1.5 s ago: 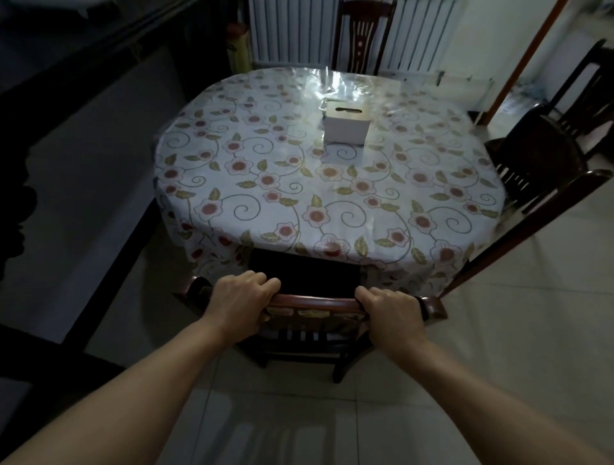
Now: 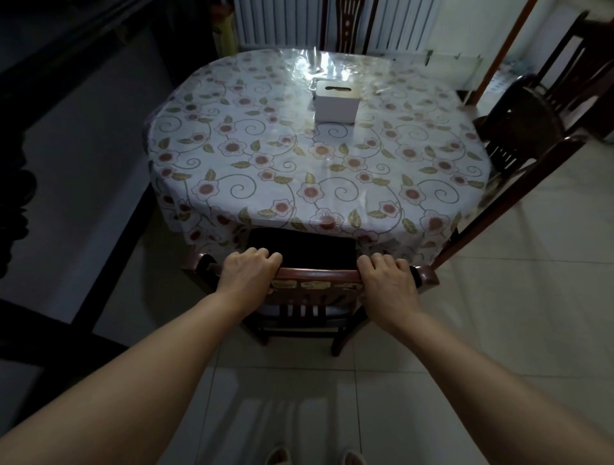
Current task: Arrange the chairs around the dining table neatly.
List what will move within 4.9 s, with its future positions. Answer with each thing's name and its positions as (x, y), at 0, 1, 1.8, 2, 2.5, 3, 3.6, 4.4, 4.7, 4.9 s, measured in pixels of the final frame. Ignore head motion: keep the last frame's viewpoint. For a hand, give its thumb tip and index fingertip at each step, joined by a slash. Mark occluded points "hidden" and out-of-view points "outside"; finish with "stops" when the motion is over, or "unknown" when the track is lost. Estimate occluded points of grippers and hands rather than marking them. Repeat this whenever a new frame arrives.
dark wooden dining chair: (305, 295) (318, 298) stops
left hand: (273, 273)/(275, 255) (376, 235)/(368, 195) outside outside outside outside outside outside outside outside
right hand: (369, 294)/(362, 269) (399, 253)/(421, 205) outside outside outside outside outside outside outside outside

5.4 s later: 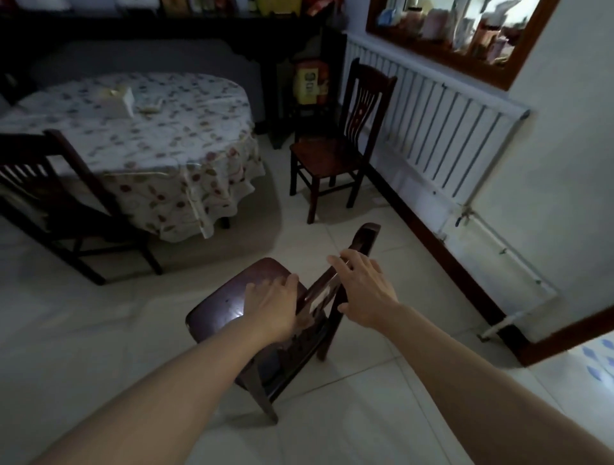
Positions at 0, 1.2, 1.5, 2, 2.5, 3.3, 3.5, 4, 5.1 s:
dark wooden dining chair: (293, 340) (259, 304) (239, 273) (212, 217) (190, 191) (187, 191) (187, 191) (175, 180) (171, 160)
left hand: (313, 316)/(295, 282) (230, 243)/(223, 228) (196, 194)/(193, 178) (166, 144)/(165, 130) (147, 129)/(148, 119) (138, 141)/(147, 136) (133, 159)/(139, 145) (126, 141)/(131, 134) (147, 124)/(140, 98)
right hand: (336, 303)/(327, 252) (262, 225)/(258, 208) (232, 186)/(227, 171) (196, 139)/(192, 126) (172, 128)/(172, 119) (176, 143)/(174, 130) (196, 148)/(192, 136) (194, 148)/(187, 134) (165, 126)/(161, 97)

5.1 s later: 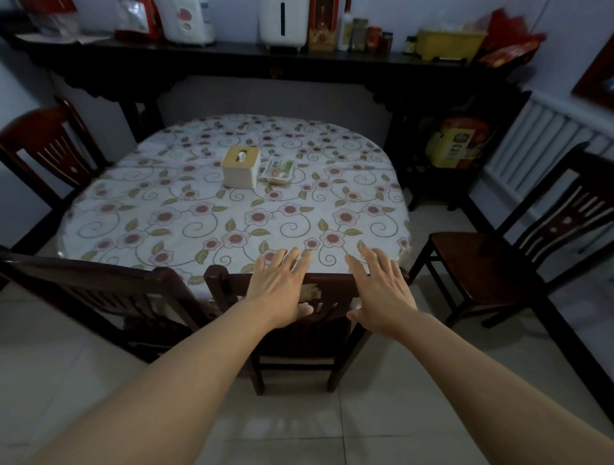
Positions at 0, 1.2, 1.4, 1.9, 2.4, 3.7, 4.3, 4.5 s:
dark wooden dining chair: (508, 261) (508, 261) (508, 261) (508, 261) (508, 261) (495, 252) (488, 256) (484, 260)
left hand: (314, 300)/(310, 244) (590, 279)/(575, 224) (602, 259)/(586, 211) (612, 205)/(597, 171) outside outside outside/(608, 174) (607, 183)/(597, 176)
right hand: (343, 307)/(347, 248) outside outside outside outside outside/(601, 173) (599, 173)/(590, 166) (589, 174)/(583, 166)

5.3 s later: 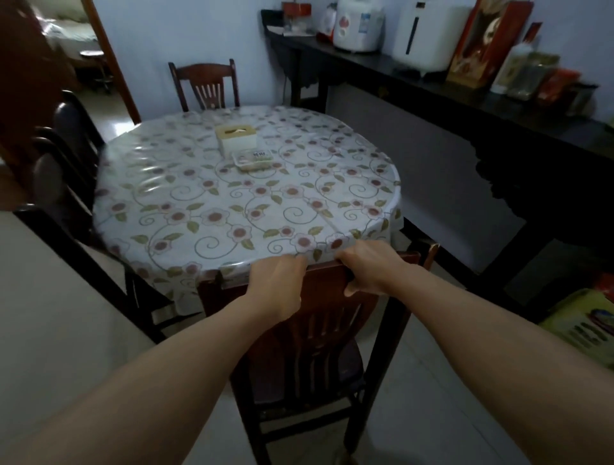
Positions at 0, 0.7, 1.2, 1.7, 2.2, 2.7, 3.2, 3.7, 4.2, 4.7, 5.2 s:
dark wooden dining chair: (312, 350) (327, 330) (339, 344) (340, 321) (334, 303) (334, 300) (334, 299) (333, 299) (332, 285) stops
left hand: (297, 283)/(299, 263) (324, 280)/(321, 257) (342, 325)/(341, 309) (344, 322)/(346, 297) (341, 265)/(339, 254) (340, 266)/(337, 252) (323, 265)/(322, 250) (322, 264)/(321, 254) (366, 235)/(344, 238) (364, 201)/(350, 192) (379, 195)/(370, 185)
right hand: (343, 289)/(337, 261) (366, 271)/(358, 251) (396, 296)/(387, 280) (399, 280)/(389, 264) (390, 257)/(385, 245) (389, 258)/(380, 240) (403, 257)/(394, 241) (404, 251)/(395, 240) (391, 225)/(387, 214) (400, 194)/(392, 180) (400, 189)/(392, 176)

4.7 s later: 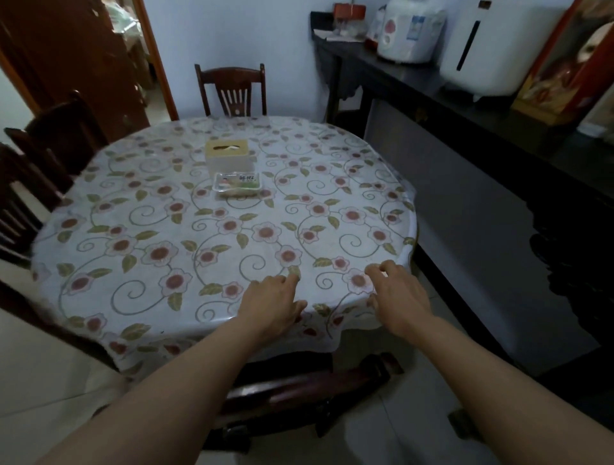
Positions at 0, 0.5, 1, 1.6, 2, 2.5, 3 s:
floral tablecloth with clear plastic cover: (230, 221) (230, 221) (230, 221) (265, 213) (275, 211) (292, 207) (306, 202)
left hand: (306, 295)/(295, 273) (360, 270)/(354, 250) (382, 267)/(374, 255) (380, 263)/(378, 259) (376, 274)/(374, 261) (379, 293)/(376, 276) (376, 291)/(374, 270)
right hand: (369, 291)/(364, 265) (398, 264)/(391, 241) (397, 257)/(386, 241) (405, 261)/(398, 250) (400, 248)/(399, 245) (415, 268)/(409, 259) (404, 273)/(390, 250)

